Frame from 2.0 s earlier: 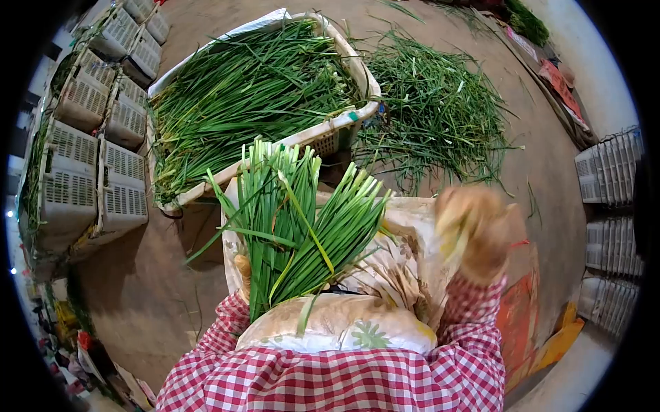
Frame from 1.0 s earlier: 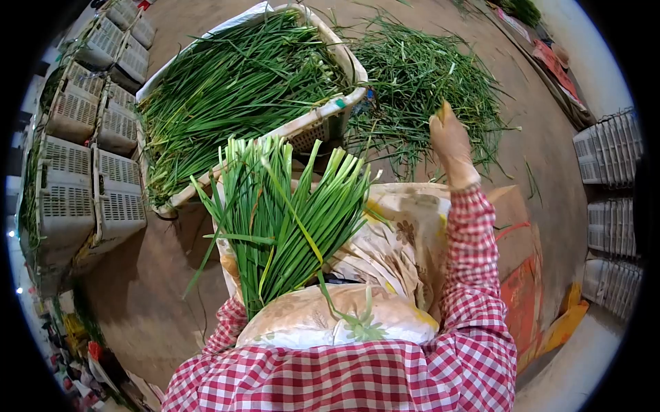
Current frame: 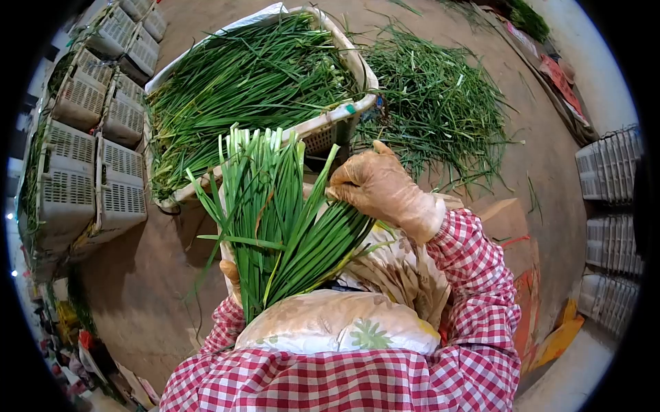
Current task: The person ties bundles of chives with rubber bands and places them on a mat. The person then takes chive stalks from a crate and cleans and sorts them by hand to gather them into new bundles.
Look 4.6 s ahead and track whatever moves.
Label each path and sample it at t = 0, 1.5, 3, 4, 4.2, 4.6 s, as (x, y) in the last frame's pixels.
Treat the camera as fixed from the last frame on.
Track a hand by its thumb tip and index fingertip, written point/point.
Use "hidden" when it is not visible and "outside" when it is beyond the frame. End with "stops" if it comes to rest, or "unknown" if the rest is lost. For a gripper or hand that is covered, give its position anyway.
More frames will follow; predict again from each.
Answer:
bunch of green chives: (280, 221) (277, 221) (291, 219) (304, 222) stops
left hand: (221, 260)/(252, 222) (212, 253)/(248, 222) (250, 259)/(290, 251) (260, 253)/(296, 246) (258, 256)/(295, 250) (259, 259)/(293, 249)
right hand: (336, 194)/(336, 188) (431, 121)/(426, 106) (391, 131)/(388, 120) (354, 182)/(351, 168) (391, 155)/(385, 148) (359, 176)/(365, 169)

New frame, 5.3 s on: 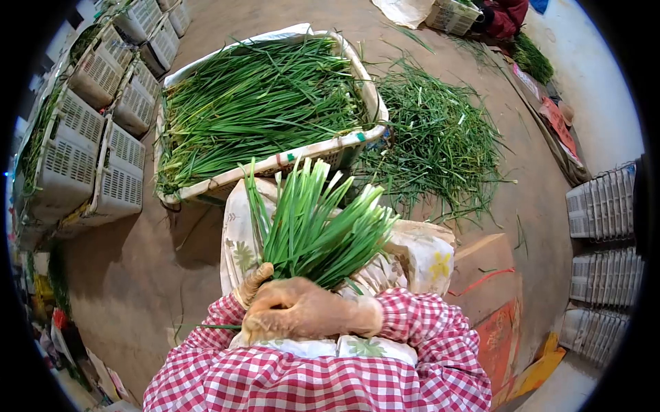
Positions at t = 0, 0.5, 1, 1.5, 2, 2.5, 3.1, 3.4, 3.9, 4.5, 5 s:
bunch of green chives: (315, 232) (300, 235) (308, 244) (305, 248) (307, 248) (304, 246) (314, 251) (316, 253) (325, 251) (328, 253) (339, 255)
left hand: (277, 276)/(302, 261) (274, 288)/(296, 259) (273, 296)/(290, 257) (269, 297)/(288, 261) (267, 289)/(281, 277) (257, 294)/(281, 265) (294, 308)/(298, 262) (291, 314)/(299, 270) (293, 316)/(304, 268) (297, 310)/(304, 269) (300, 302)/(313, 274)
right hand: (257, 321)/(258, 328) (512, 112)/(500, 96) (395, 154)/(400, 160) (370, 193)/(369, 202) (380, 185)/(398, 196) (484, 139)/(495, 139) (419, 153)/(391, 161) (451, 115)/(463, 105) (345, 189)/(339, 188) (345, 204)/(348, 199) (364, 201)/(351, 192)

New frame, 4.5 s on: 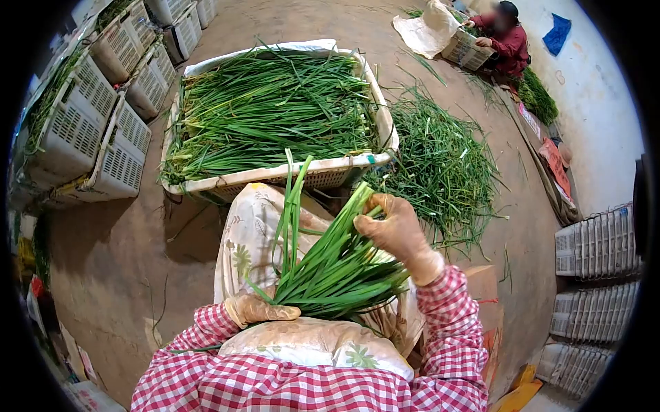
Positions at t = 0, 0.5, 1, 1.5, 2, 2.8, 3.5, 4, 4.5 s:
bunch of green chives: (332, 266) (343, 269) (344, 277) (354, 293) (350, 291) (345, 289) (305, 246) (318, 229) (327, 222)
left hand: (297, 316)/(306, 278) (302, 309)/(314, 284) (303, 324)/(318, 286) (301, 336)/(323, 311) (301, 333)/(325, 307) (301, 323)/(321, 293) (250, 267)/(275, 258) (257, 259)/(282, 249) (274, 257)/(296, 247)
right hand: (357, 221)/(360, 217) (380, 220)/(366, 211) (471, 156)/(471, 153) (324, 218)/(309, 207) (382, 180)/(377, 189) (336, 163)/(322, 183) (547, 141)/(554, 123) (460, 224)/(425, 216) (419, 184)/(393, 167)

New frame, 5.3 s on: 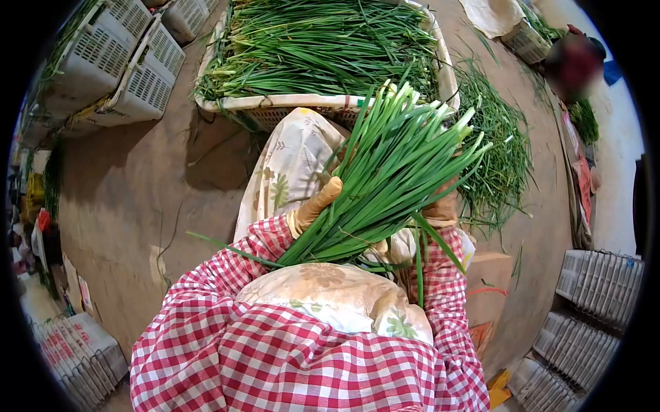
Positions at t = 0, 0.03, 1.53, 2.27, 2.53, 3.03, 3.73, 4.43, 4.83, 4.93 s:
bunch of green chives: (384, 175) (383, 174) (407, 144) (401, 162) (398, 161) (394, 167) (440, 180) (523, 218) (482, 247) (476, 249)
left hand: (330, 178)/(371, 175) (330, 179)/(374, 177) (371, 149)/(405, 144) (357, 136)/(405, 147) (357, 139)/(399, 145) (358, 145)/(394, 147) (436, 212)/(449, 165) (458, 250)/(466, 243) (487, 194)/(483, 179) (492, 191)/(483, 193)
right hand: (451, 148)/(432, 135) (455, 147)/(437, 134) (412, 191)/(421, 197) (394, 262)/(395, 260) (566, 238)/(558, 219) (474, 174)/(424, 156) (465, 206)/(430, 168) (530, 217)/(504, 213) (482, 259)/(466, 257) (476, 257)/(457, 259)

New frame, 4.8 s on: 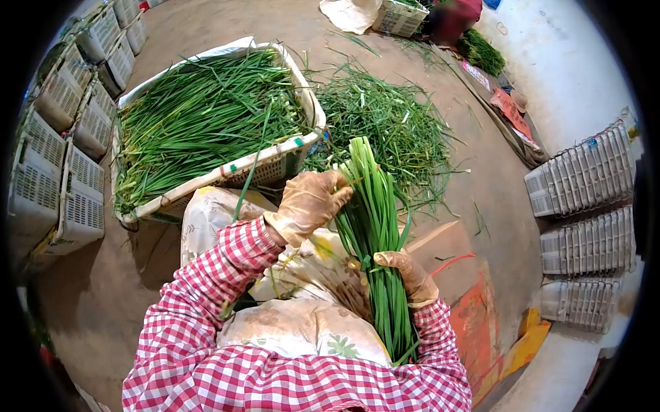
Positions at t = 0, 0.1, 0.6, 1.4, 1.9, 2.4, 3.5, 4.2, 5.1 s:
bunch of green chives: (379, 242) (378, 245) (404, 250) (385, 248) (379, 251) (386, 245) (397, 245) (311, 194) (295, 183)
left hand: (352, 194)/(346, 182) (348, 191)/(345, 196) (299, 214)/(299, 205) (320, 193)/(319, 190) (355, 215)/(347, 215) (307, 246)/(300, 238) (316, 128)/(326, 154) (272, 135)/(295, 122) (283, 146)/(310, 120)
right hand: (382, 254)/(369, 258) (379, 254)/(366, 263) (426, 251)/(382, 239) (393, 259)/(369, 259) (385, 260)/(364, 258) (397, 255)/(380, 253) (408, 263)/(384, 258) (301, 224)/(338, 181) (333, 88)/(317, 68)

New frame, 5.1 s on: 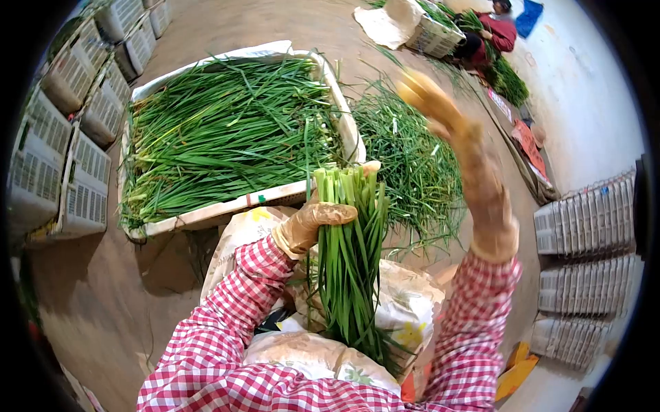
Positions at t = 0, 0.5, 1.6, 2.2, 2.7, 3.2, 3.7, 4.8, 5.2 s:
bunch of green chives: (351, 252) (346, 268) (347, 270) (341, 246) (255, 232) (288, 242) (342, 297) (409, 274) (383, 253)
left hand: (346, 215)/(369, 175) (337, 205)/(360, 160) (361, 209)/(382, 197) (340, 189)/(346, 189) (132, 159)/(156, 132) (134, 153)/(156, 126) (208, 193)/(264, 176) (401, 369)/(402, 366) (391, 364)/(396, 362)
right hand: (408, 151)/(392, 120) (393, 220)/(395, 199) (362, 231)/(356, 234) (312, 265)/(329, 253) (414, 268)/(413, 268) (336, 342)/(350, 329) (432, 195)/(413, 169) (437, 337)/(435, 328) (425, 307)/(460, 272)

